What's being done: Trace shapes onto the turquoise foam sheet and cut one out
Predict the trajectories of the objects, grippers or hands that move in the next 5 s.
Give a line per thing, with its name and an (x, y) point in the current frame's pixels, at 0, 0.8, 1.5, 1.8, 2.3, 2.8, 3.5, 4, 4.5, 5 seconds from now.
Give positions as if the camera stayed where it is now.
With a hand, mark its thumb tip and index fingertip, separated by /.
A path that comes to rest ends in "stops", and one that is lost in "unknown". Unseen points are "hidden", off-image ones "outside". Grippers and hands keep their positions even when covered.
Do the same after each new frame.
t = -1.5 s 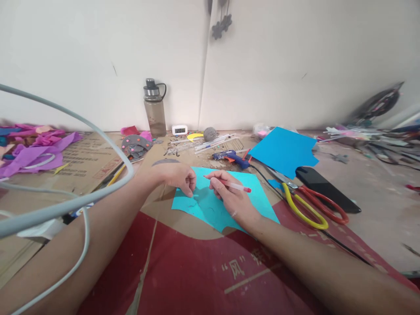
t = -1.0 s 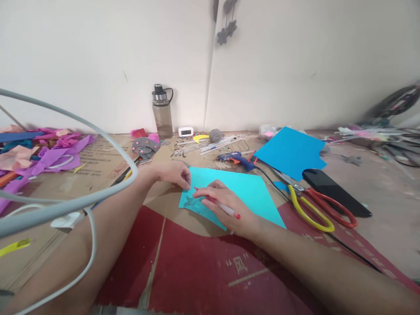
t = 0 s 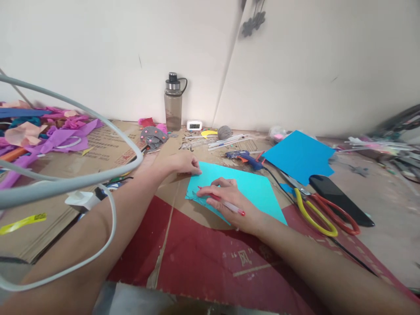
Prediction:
white pen with red ends: (223, 202) (220, 195) (219, 198) (220, 197) (220, 195) (222, 194) (225, 192) (220, 197) (224, 193) (221, 195)
right hand: (208, 200)/(198, 197) (205, 192)/(196, 194) (205, 195)/(196, 194) (205, 194)/(197, 193) (205, 192)/(196, 192) (205, 190)/(198, 190) (208, 189)/(200, 187) (205, 192)/(197, 194) (207, 188)/(200, 188) (206, 191)/(199, 192)

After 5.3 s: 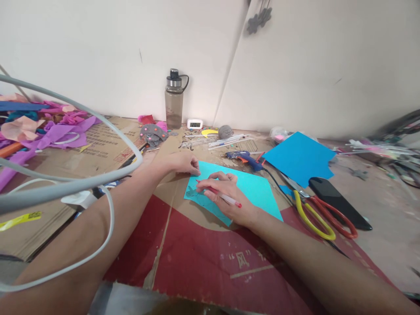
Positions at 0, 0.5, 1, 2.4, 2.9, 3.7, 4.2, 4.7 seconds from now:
white pen with red ends: (220, 195) (239, 181) (237, 178) (221, 175) (219, 175) (223, 175) (220, 179) (220, 179)
small gray star template: (192, 192) (200, 187) stops
left hand: (197, 174)/(195, 174) (199, 173)/(195, 173) (202, 166)/(197, 167) (202, 197)/(193, 201) (202, 194)/(193, 197) (200, 188)/(195, 193) (199, 182)/(195, 191) (199, 179)/(195, 190)
right hand: (204, 191)/(197, 191) (223, 173)/(213, 173) (222, 174)/(214, 175) (208, 175)/(205, 184) (206, 176)/(205, 184) (209, 174)/(205, 181) (206, 179)/(202, 185) (207, 179)/(202, 184)

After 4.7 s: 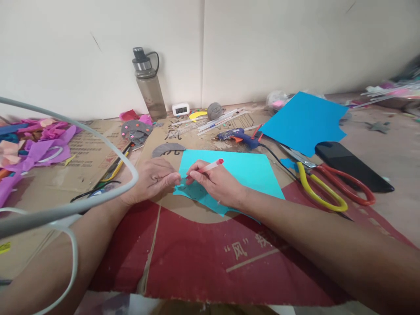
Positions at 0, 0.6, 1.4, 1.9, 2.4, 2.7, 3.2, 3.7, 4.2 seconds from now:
left hand: (179, 176)/(179, 187) (184, 187)/(178, 194) stops

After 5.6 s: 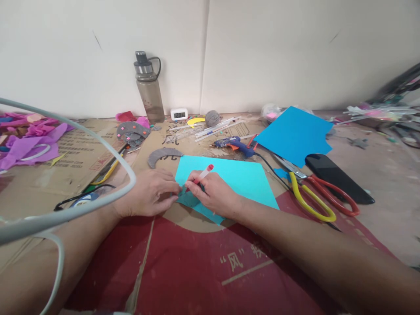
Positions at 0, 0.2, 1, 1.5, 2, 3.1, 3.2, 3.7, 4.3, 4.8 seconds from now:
left hand: (179, 197)/(178, 200) (178, 196)/(175, 201) (177, 194)/(172, 203) (177, 194)/(172, 204) (178, 194)/(173, 204) (175, 193)/(168, 204) (175, 193)/(169, 203) (174, 193)/(169, 203) (175, 192)/(164, 204) (174, 193)/(164, 203)
right hand: (186, 183)/(190, 192) (186, 183)/(189, 192) (184, 186)/(187, 192) (183, 187)/(185, 192) (182, 187)/(184, 193) (181, 190)/(183, 194) (180, 189)/(183, 194) stops

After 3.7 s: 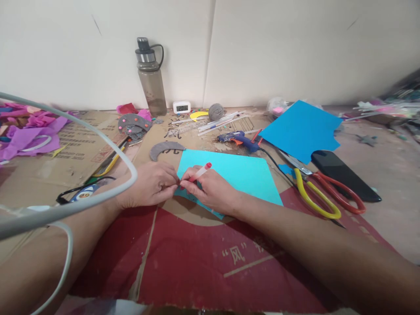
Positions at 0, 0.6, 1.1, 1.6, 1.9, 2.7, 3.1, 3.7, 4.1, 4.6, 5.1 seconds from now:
white pen with red ends: (198, 174) (197, 174) (197, 175) (207, 168) (207, 163) (205, 166) (204, 166) (202, 167) (201, 167) (199, 165) (198, 165)
right hand: (181, 184)/(183, 187) (180, 182)/(182, 187) (180, 184)/(182, 187) (189, 172)/(190, 183) (192, 167)/(194, 177) (191, 171)/(195, 182) (190, 171)/(192, 180) (188, 172)/(190, 179) (187, 172)/(190, 179) stops

